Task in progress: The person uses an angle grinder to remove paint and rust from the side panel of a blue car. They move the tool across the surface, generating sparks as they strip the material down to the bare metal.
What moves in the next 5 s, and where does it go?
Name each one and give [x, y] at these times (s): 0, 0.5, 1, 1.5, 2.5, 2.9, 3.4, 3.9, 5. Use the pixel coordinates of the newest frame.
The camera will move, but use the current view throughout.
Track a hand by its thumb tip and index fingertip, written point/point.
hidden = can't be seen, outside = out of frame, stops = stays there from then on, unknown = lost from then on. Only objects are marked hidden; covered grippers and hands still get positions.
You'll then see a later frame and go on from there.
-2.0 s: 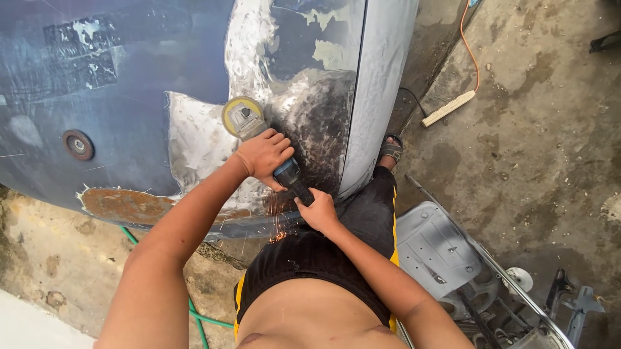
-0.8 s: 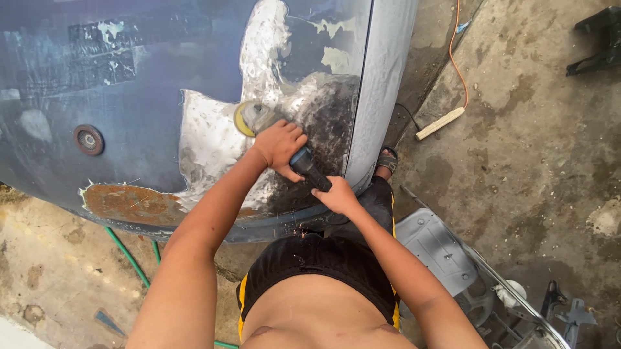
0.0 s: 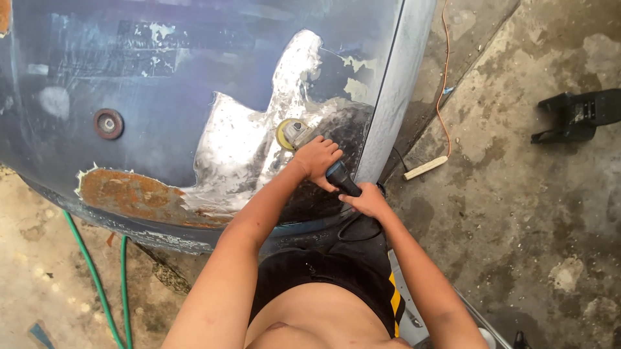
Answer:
blue angle grinder with yellow disc: [319, 158] [293, 197] [310, 162] [315, 154] [319, 147] [317, 146] [318, 149] [317, 152] [325, 154]
left hand: [334, 188]/[334, 157] [309, 195]/[290, 203] [333, 157]/[302, 171] [338, 146]/[302, 167] [343, 135]/[305, 159] [341, 132]/[302, 159] [339, 137]/[305, 161] [342, 139]/[308, 160] [349, 143]/[311, 166]
right hand: [341, 197]/[350, 202] [332, 230]/[339, 232] [347, 200]/[353, 204] [358, 188]/[364, 189] [364, 183]/[366, 183] [364, 178]/[367, 180] [369, 177]/[372, 178] [368, 184]/[368, 183] [371, 187]/[374, 187]

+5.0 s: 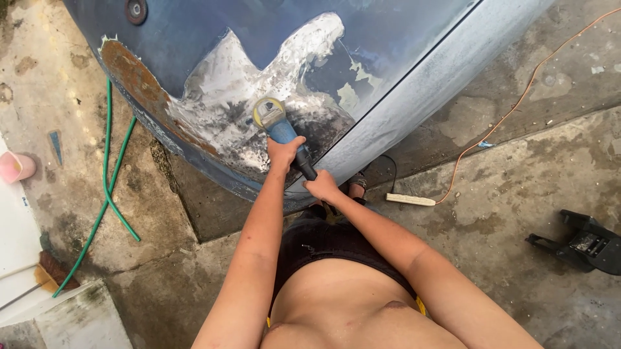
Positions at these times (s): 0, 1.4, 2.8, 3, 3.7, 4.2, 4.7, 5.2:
blue angle grinder with yellow disc: [283, 134] [280, 132] [282, 138] [280, 143] [297, 139] [294, 146] [290, 145] [281, 147]
left hand: [306, 136]/[271, 137] [303, 137]/[268, 133] [305, 143]/[273, 138] [302, 147]/[272, 143] [321, 149]/[284, 137] [318, 155]/[283, 145] [309, 156]/[277, 145] [298, 160]/[267, 145]
right hand: [306, 183]/[308, 185] [299, 184]/[301, 186] [301, 189]/[302, 191] [301, 191]/[302, 192] [305, 193]/[307, 194] [304, 201]/[306, 201] [299, 200]/[299, 200] [288, 200]/[287, 204]

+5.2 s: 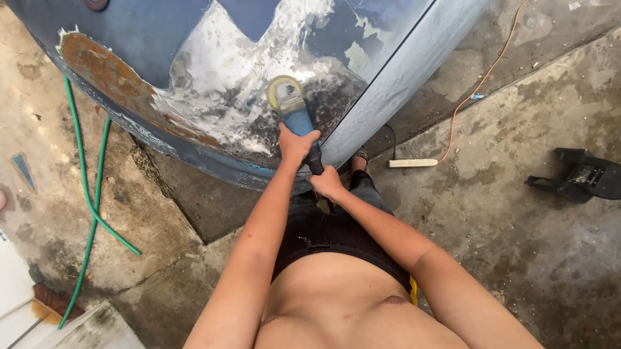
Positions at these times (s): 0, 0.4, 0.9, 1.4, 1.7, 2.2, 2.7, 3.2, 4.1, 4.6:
blue angle grinder with yellow disc: [298, 122] [289, 121] [291, 120] [287, 123] [307, 119] [309, 120] [311, 104] [297, 102] [258, 123] [260, 127]
left hand: [321, 132]/[281, 123] [318, 130]/[276, 124] [316, 128]/[275, 120] [313, 131]/[271, 123] [327, 132]/[291, 117] [328, 132]/[292, 118] [330, 120]/[296, 103] [320, 113]/[283, 101] [281, 125]/[249, 126] [280, 129]/[245, 130]
right hand: [313, 178]/[314, 182] [312, 174]/[313, 176] [310, 173]/[311, 176] [304, 179]/[306, 181] [312, 176]/[312, 181] [314, 180]/[313, 183] [306, 166]/[305, 173] [306, 162]/[306, 167] [286, 173]/[287, 177] [287, 178]/[288, 179]

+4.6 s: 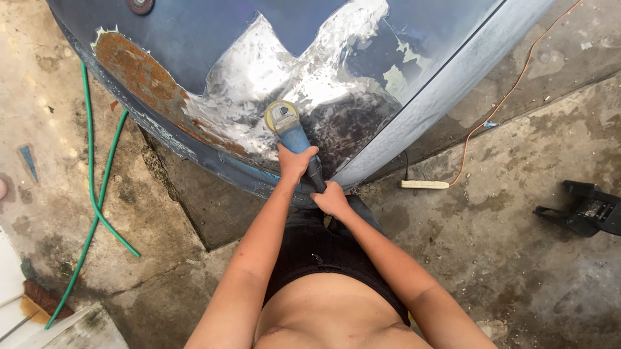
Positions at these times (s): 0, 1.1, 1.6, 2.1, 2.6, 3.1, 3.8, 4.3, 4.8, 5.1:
blue angle grinder with yellow disc: [295, 142] [315, 141] [302, 154] [301, 149] [305, 147] [298, 144] [308, 141] [311, 143] [315, 143] [308, 142]
left hand: [319, 146]/[279, 143] [330, 174]/[327, 155] [328, 178]/[322, 168] [327, 170]/[320, 161] [333, 170]/[325, 159] [326, 165]/[319, 155] [335, 163]/[327, 154] [337, 166]/[329, 157] [340, 166]/[333, 158] [334, 159]/[326, 155]
right hand: [316, 194]/[316, 195] [326, 183]/[333, 198] [315, 192]/[324, 204] [313, 186]/[323, 199] [323, 191]/[330, 197] [318, 190]/[324, 191] [324, 189]/[331, 191] stops

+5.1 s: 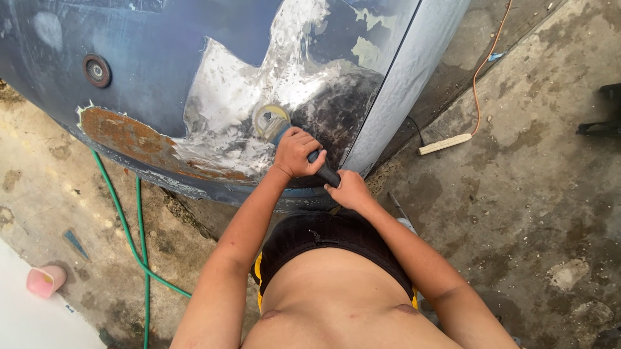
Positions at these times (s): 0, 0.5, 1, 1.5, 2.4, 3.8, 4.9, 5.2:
blue angle grinder with yellow disc: [295, 144] [293, 142] [300, 136] [296, 144] [301, 139] [290, 130] [270, 137] [263, 129]
left hand: [326, 153]/[318, 152] [315, 133]/[295, 148] [327, 131]/[308, 144] [320, 135]/[304, 147] [324, 138]/[308, 145] [315, 127]/[297, 140] [294, 140]/[276, 144] [286, 145]/[267, 137]
right hand: [328, 186]/[335, 185] [328, 184]/[335, 182] [332, 181]/[338, 183] [333, 185]/[337, 185] [332, 187]/[337, 188] [325, 178]/[331, 178] [290, 189]/[295, 192] [263, 180]/[263, 190]

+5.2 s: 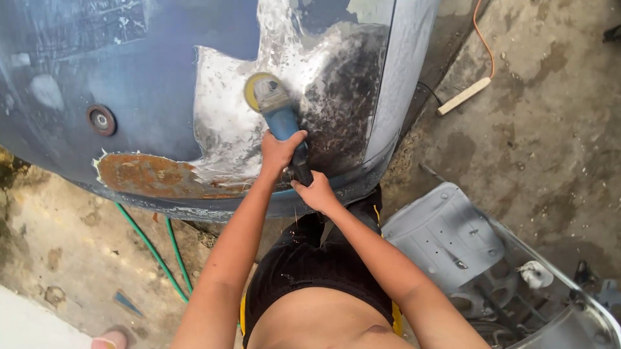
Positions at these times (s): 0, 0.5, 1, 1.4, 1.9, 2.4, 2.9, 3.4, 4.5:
blue angle grinder with yellow disc: [281, 124] [279, 130] [278, 131] [274, 134] [276, 141] [282, 134] [274, 145] stops
left hand: [310, 132]/[287, 133] [305, 145]/[284, 140] [305, 147]/[284, 142] [301, 147]/[280, 143] [303, 153]/[283, 150] [308, 149]/[288, 145] [302, 159]/[282, 157] stops
right hand: [296, 178]/[299, 188] [275, 190]/[280, 193] [276, 190]/[280, 193] [281, 190]/[284, 192] [286, 195]/[289, 197] [287, 192]/[288, 195] [279, 202]/[283, 202] [285, 201]/[287, 201] [290, 202]/[293, 200]

